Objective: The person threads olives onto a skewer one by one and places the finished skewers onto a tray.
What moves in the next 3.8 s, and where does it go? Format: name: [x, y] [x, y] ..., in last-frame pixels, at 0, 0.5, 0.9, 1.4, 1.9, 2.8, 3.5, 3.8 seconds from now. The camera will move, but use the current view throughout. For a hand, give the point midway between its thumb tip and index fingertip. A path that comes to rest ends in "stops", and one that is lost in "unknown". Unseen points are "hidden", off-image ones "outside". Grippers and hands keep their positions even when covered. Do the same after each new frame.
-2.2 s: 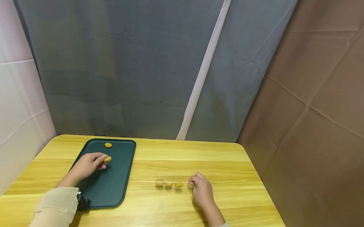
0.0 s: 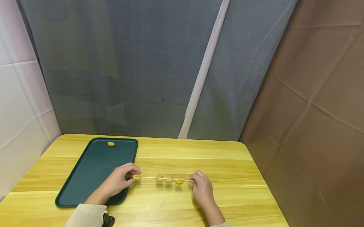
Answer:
yellow olive: [159, 178] [158, 181] [157, 182] [159, 182] [159, 183] [158, 184] stops
yellow olive: [136, 177] [138, 179] [138, 180] [141, 180] [141, 182] [143, 183] stops
left hand: [131, 177] [132, 179] [134, 180] [136, 181] [136, 182] [139, 184] [141, 185] [140, 182]

